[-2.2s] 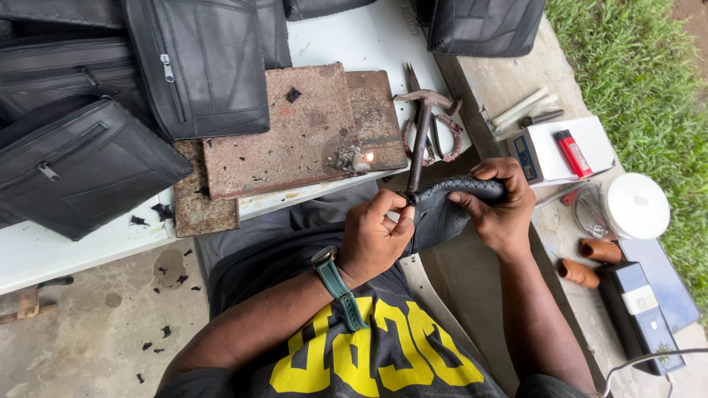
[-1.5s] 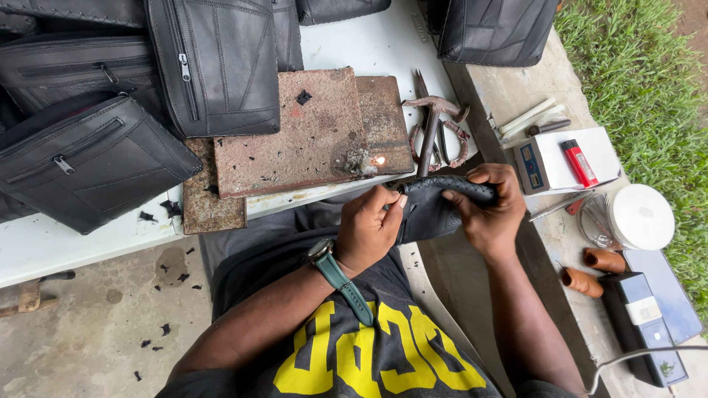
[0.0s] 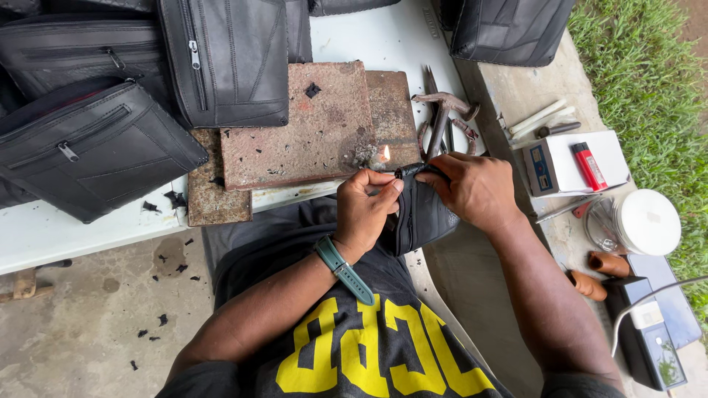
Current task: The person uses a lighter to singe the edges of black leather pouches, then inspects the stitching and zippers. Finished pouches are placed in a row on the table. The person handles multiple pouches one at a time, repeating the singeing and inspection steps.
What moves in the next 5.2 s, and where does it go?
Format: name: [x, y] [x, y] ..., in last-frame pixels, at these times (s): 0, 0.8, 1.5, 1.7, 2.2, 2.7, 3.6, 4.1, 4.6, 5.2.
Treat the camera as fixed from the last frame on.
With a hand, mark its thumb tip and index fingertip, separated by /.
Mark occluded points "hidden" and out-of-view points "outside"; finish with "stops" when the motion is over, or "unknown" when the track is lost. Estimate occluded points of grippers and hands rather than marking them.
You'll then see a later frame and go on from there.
black leather zip pouch: [423, 210] [420, 204] [440, 212] [454, 218] [457, 219] [459, 208] [450, 204] [502, 127] [492, 130] [498, 146]
left hand: [400, 183]/[395, 181] [403, 190]/[396, 190] [419, 223]/[411, 203] [435, 235]/[446, 203] [449, 232]/[448, 222] [387, 202]/[380, 177] [433, 174]/[452, 146] [425, 152]/[444, 104] [469, 199]/[455, 105] [460, 185]/[461, 125]
right hand: [419, 177]/[434, 168] [412, 171]/[431, 163] [444, 214]/[459, 195] [460, 225]/[475, 203] [466, 228]/[482, 209] [595, 267]/[544, 176] [510, 198]/[538, 132] [539, 146]/[537, 127] [521, 143]/[509, 125] [517, 150]/[522, 125]

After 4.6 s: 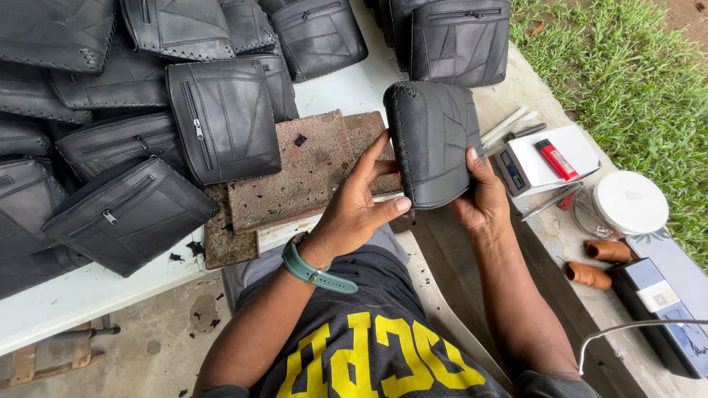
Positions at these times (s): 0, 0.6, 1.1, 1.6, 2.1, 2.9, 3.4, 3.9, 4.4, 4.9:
black leather zip pouch: [434, 144] [440, 156] [436, 159] [430, 194] [410, 259] [397, 267] [393, 269] [389, 271] stops
left hand: [409, 202]/[385, 130] [396, 191]/[386, 144] [378, 214]/[373, 166] [373, 249]/[365, 193] [339, 256]/[348, 224] [342, 249]/[349, 233] [364, 227]/[374, 207] [364, 219]/[354, 218] [357, 226]/[368, 212] [359, 214]/[354, 211]
right hand: [471, 150]/[464, 137] [469, 157]/[474, 135] [478, 164]/[490, 133] [471, 189]/[478, 157] [446, 257]/[453, 192] [423, 238]/[432, 223] [414, 244]/[422, 222] [409, 246]/[416, 221] stops

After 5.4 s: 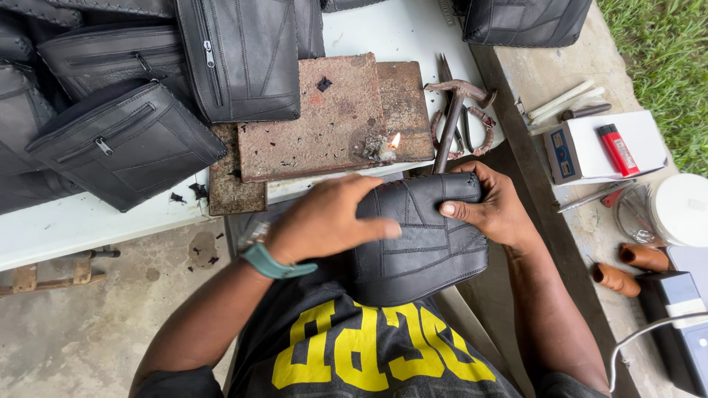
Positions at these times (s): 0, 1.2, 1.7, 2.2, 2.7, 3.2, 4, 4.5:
black leather zip pouch: [420, 237] [420, 204] [424, 209] [421, 207] [420, 226] [425, 228] [428, 241] [428, 235]
left hand: [392, 230]/[376, 180] [393, 176]/[383, 174] [397, 183]/[387, 176] [394, 182]/[382, 178] [395, 205]/[385, 165] [403, 211]/[400, 169] [419, 208]/[433, 183] [426, 196]/[408, 191]
right hand: [443, 209]/[450, 184] [430, 161]/[439, 139] [435, 168]/[443, 146] [432, 166]/[441, 144] [442, 194]/[455, 168] [443, 195]/[458, 165] [440, 214]/[454, 172] [438, 194]/[443, 165]

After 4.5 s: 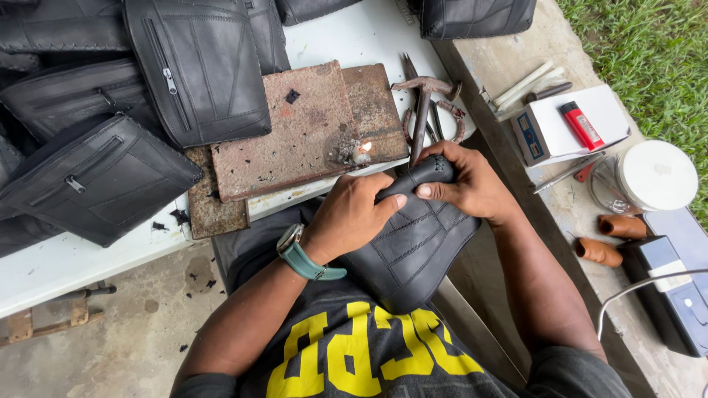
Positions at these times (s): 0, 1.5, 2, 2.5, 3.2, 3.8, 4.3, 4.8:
black leather zip pouch: [412, 237] [393, 221] [393, 222] [397, 233] [392, 245] [370, 248] [407, 222] [416, 211]
left hand: [405, 198]/[388, 195] [374, 174]/[365, 174] [373, 176]/[364, 175] [380, 193]/[370, 175] [374, 214]/[370, 166] [338, 211]/[335, 192] [376, 187]/[362, 175] [378, 175]/[365, 166]
right hand: [418, 196]/[420, 166] [384, 170]/[391, 148] [384, 172]/[388, 151] [392, 193]/[393, 155] [422, 235]/[405, 179] [392, 216]/[392, 200] [412, 174]/[417, 166] [412, 157]/[418, 149]

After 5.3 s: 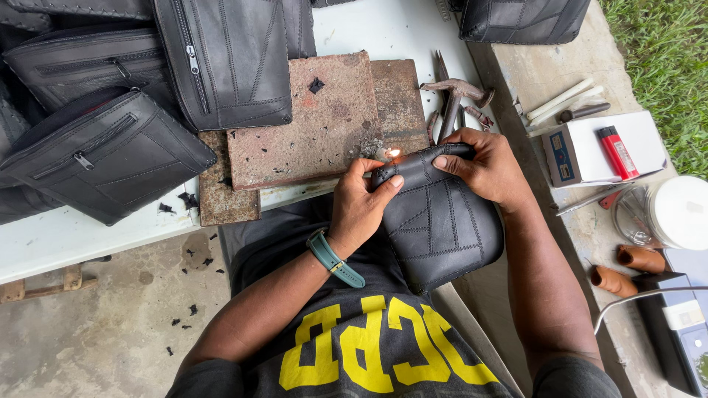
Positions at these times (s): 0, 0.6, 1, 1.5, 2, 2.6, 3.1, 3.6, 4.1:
black leather zip pouch: [438, 219] [440, 233] [437, 237] [435, 237] [436, 240] [522, 159] [525, 83] [617, 74] [575, 205]
left hand: [399, 178]/[386, 167] [405, 213]/[393, 183] [389, 209]/[388, 191] [396, 213]/[391, 192] [398, 217]/[394, 198] [456, 253]/[493, 268] outside [599, 39]/[588, 2] [557, 134]/[597, 109]
right hand: [436, 161]/[442, 150] [449, 197]/[457, 166] [457, 195]/[457, 170] [446, 206]/[449, 173] [443, 204]/[451, 190] [648, 181]/[572, 120] [557, 142]/[602, 51] [569, 145]/[624, 116] [659, 194]/[596, 146]

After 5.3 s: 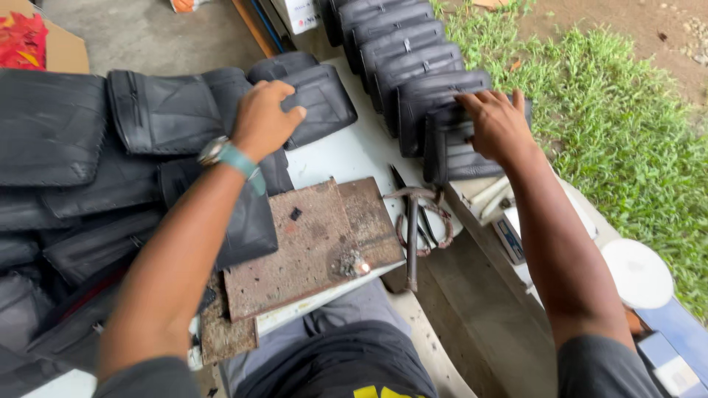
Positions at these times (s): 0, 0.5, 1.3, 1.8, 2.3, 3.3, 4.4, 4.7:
black leather zip pouch: [470, 144] [481, 154] [472, 137] [467, 141] [473, 143] stops
black leather zip pouch with red lining: [317, 105] [325, 121] [238, 232] [230, 274] stops
black leather pouch with laced edge: [281, 66] [281, 66] [281, 66] [281, 66] [303, 82] [311, 185] outside outside
left hand: [302, 112]/[290, 92] [314, 124]/[290, 101] [231, 225]/[208, 214] [245, 100]/[221, 72] [302, 92]/[296, 88] [234, 243]/[242, 223] outside outside/[369, 388]
right hand: [476, 136]/[460, 95] [473, 181]/[485, 131] [455, 177]/[465, 131] [451, 186]/[457, 146] [437, 176]/[443, 136] [482, 257]/[491, 230] outside outside

